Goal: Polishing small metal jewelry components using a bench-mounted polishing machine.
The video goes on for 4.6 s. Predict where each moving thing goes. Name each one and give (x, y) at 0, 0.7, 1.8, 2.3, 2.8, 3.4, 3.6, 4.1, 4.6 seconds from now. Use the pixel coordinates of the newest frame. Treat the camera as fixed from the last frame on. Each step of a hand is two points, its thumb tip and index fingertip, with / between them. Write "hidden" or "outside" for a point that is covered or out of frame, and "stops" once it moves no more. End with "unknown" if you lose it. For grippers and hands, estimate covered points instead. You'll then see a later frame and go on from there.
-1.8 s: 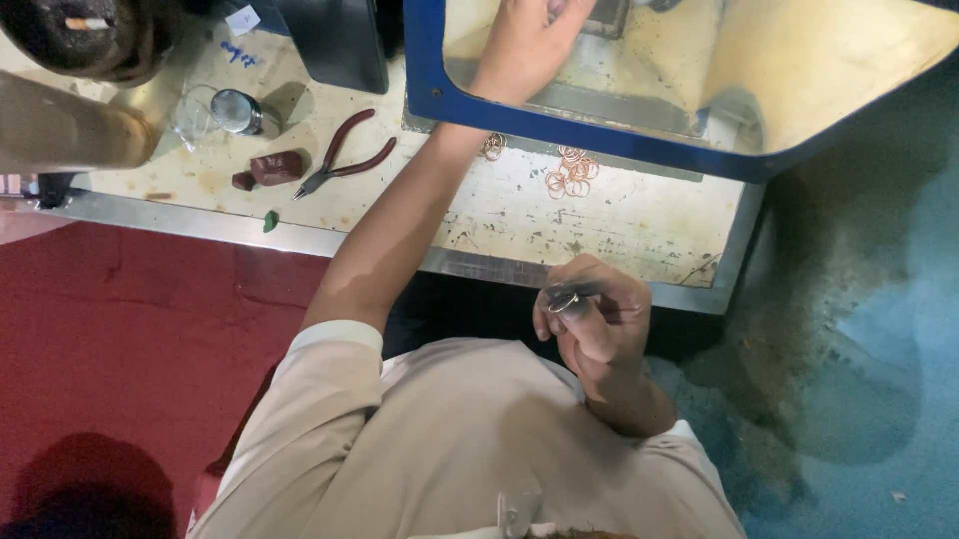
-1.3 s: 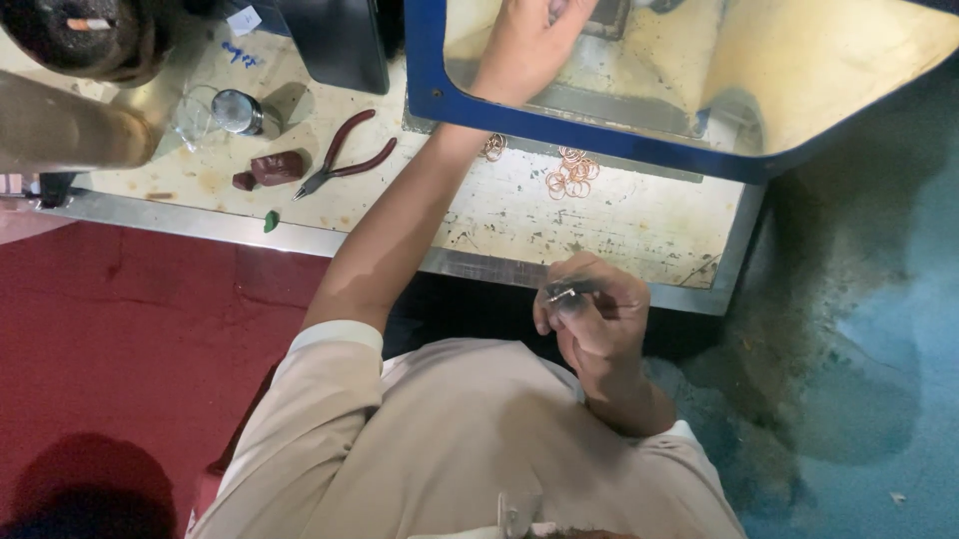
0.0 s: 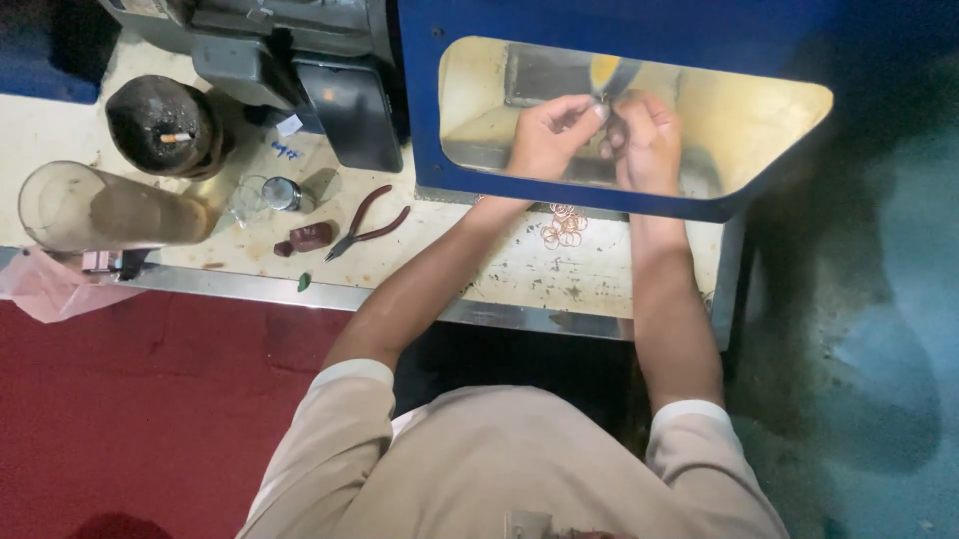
small shiny metal ring: (602, 105) (593, 98) (586, 107) (589, 89) (586, 89) (586, 93) (590, 106) (584, 91) (587, 96)
left hand: (602, 113)/(604, 101) (586, 105)/(594, 100) (578, 104)/(581, 109) (589, 86)/(596, 84) (585, 89)/(591, 86) (585, 96)/(589, 92) (586, 95)/(587, 100) (585, 98)/(587, 92) (585, 100)/(590, 103)
right hand: (616, 98)/(617, 115) (599, 98)/(607, 116) (581, 105)/(592, 120) (596, 96)/(599, 107) (595, 94)/(598, 112) (592, 100)/(589, 97) stops

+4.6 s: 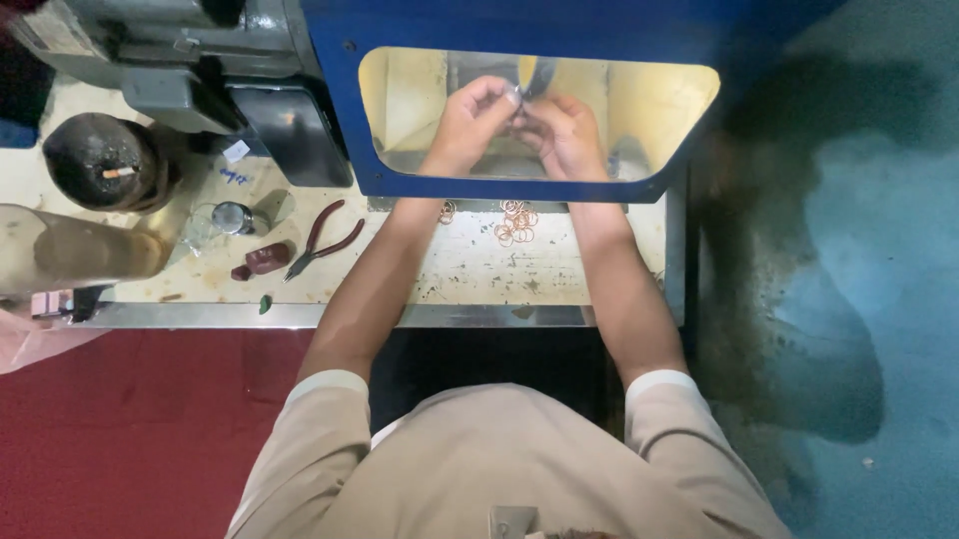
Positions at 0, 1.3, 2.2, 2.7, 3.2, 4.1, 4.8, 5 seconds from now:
left hand: (517, 98)/(522, 101) (521, 100)/(526, 98) (505, 95)/(501, 99) (506, 101)/(515, 92) (522, 98)/(527, 88) (514, 87)/(522, 94) (507, 95)/(514, 93) (521, 99)/(525, 92)
right hand: (523, 103)/(525, 100) (527, 97)/(523, 96) (520, 97)/(520, 96) (513, 111)/(514, 121) (524, 99)/(532, 108) (511, 103)/(520, 116) (521, 103)/(518, 109) (535, 97)/(530, 101)

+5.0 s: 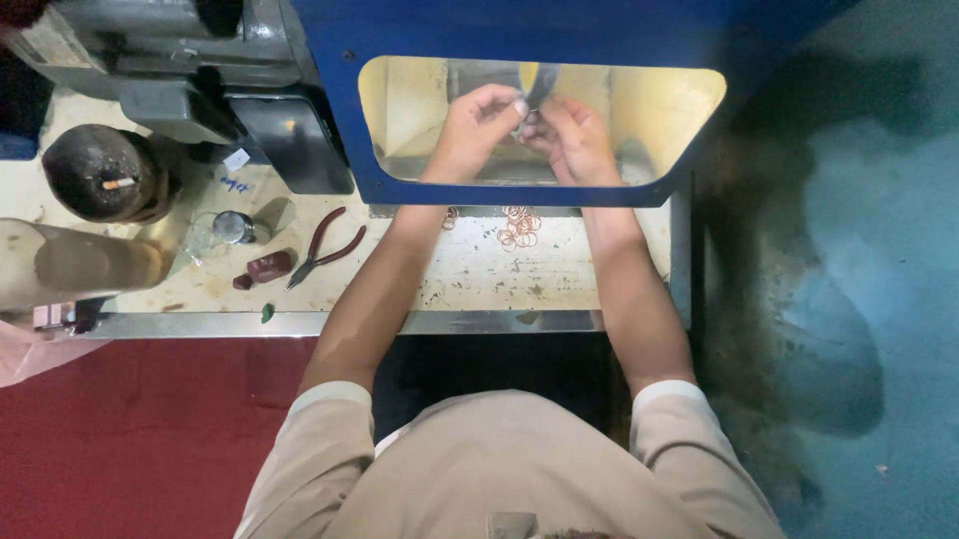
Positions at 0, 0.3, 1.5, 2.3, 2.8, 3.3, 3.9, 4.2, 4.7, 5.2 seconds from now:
small shiny metal ring: (526, 112) (518, 96) (520, 103) (519, 103) (516, 100) (519, 97) (524, 110) (527, 101) (525, 102) (509, 76)
left hand: (524, 108)/(528, 100) (518, 101)/(521, 97) (519, 101)/(525, 101) (519, 109)/(522, 110) (519, 101)/(526, 103) (517, 103)/(521, 108) (520, 111)/(520, 119) (526, 104)/(532, 102) (526, 102)/(534, 95) (504, 77)/(506, 79)
right hand: (538, 105)/(533, 109) (524, 107)/(522, 98) (523, 112)/(525, 107) (526, 108)/(523, 106) (524, 106)/(524, 107) (522, 106)/(522, 109) (527, 113)/(525, 116) (528, 107)/(533, 109) (519, 104)/(530, 114) (539, 93)/(540, 89)

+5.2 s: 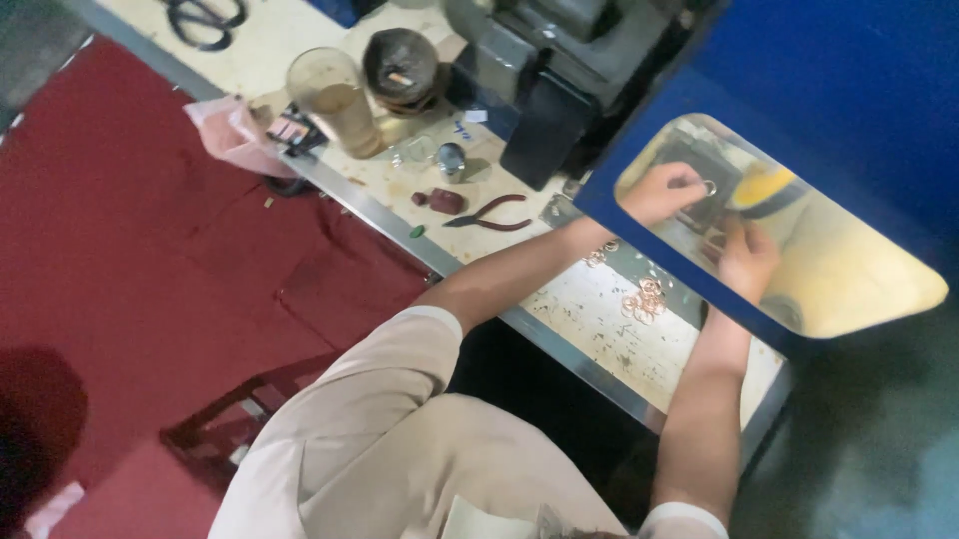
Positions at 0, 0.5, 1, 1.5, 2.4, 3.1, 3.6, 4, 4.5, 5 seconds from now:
small shiny metal ring: (709, 187) (691, 162) (659, 150) (687, 160) (718, 199) (729, 210) (734, 214) (731, 211) (735, 205) (743, 223)
left hand: (706, 185)/(702, 188) (695, 166)/(685, 179) (660, 154)/(661, 161) (689, 161)/(681, 157) (710, 198)/(723, 188) (725, 210)/(733, 208) (730, 213)/(736, 217) (728, 210)/(733, 214) (727, 203)/(733, 204) (737, 215)/(744, 212)
right hand: (730, 213)/(730, 211) (671, 189)/(665, 172) (693, 182)/(706, 175) (700, 176)/(702, 173) (713, 216)/(721, 210) (730, 215)/(729, 223) (739, 220)/(737, 222) (737, 216)/(732, 229) (733, 213)/(726, 223) (739, 225)/(750, 219)

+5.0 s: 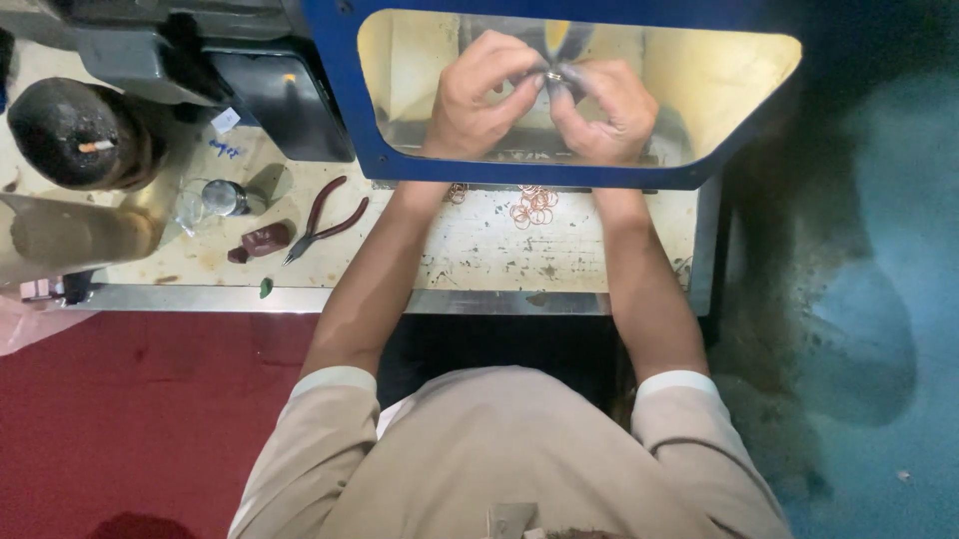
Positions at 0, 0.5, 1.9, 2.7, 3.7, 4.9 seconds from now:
small shiny metal ring: (553, 76) (544, 56) (544, 63) (550, 69) (548, 72) (538, 53)

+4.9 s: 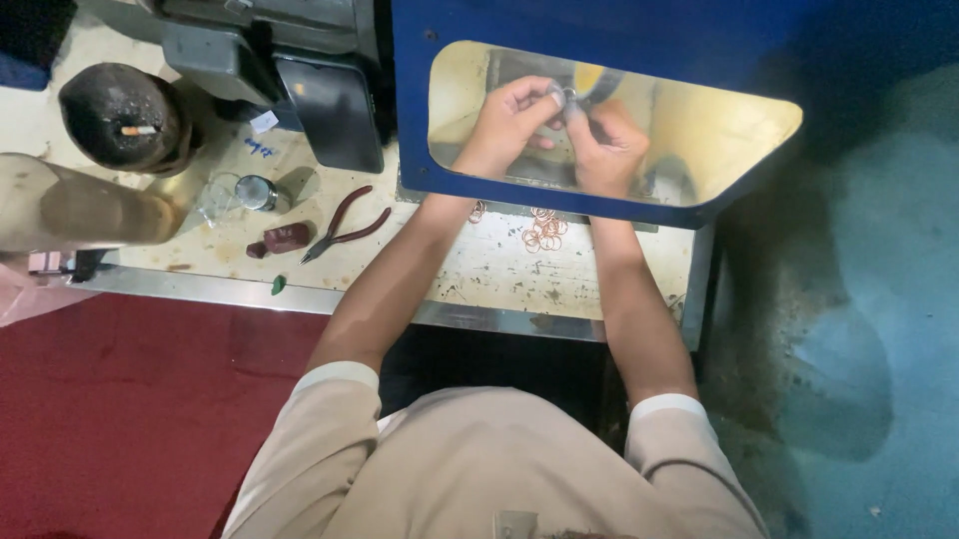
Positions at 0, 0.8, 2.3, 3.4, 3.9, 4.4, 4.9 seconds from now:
small shiny metal ring: (566, 96) (567, 105) (517, 62) (569, 112) (570, 106) (567, 100) (576, 108)
left hand: (562, 101)/(568, 99) (559, 108)/(563, 100) (518, 68)/(520, 67) (563, 114)/(571, 109) (565, 103)/(570, 99) (559, 103)/(566, 98) (572, 109)/(580, 110)
right hand: (569, 109)/(568, 111) (569, 110)/(568, 106) (514, 197)/(513, 196) (567, 120)/(569, 112) (572, 109)/(574, 118) (572, 110)/(574, 121) (579, 114)/(579, 118)

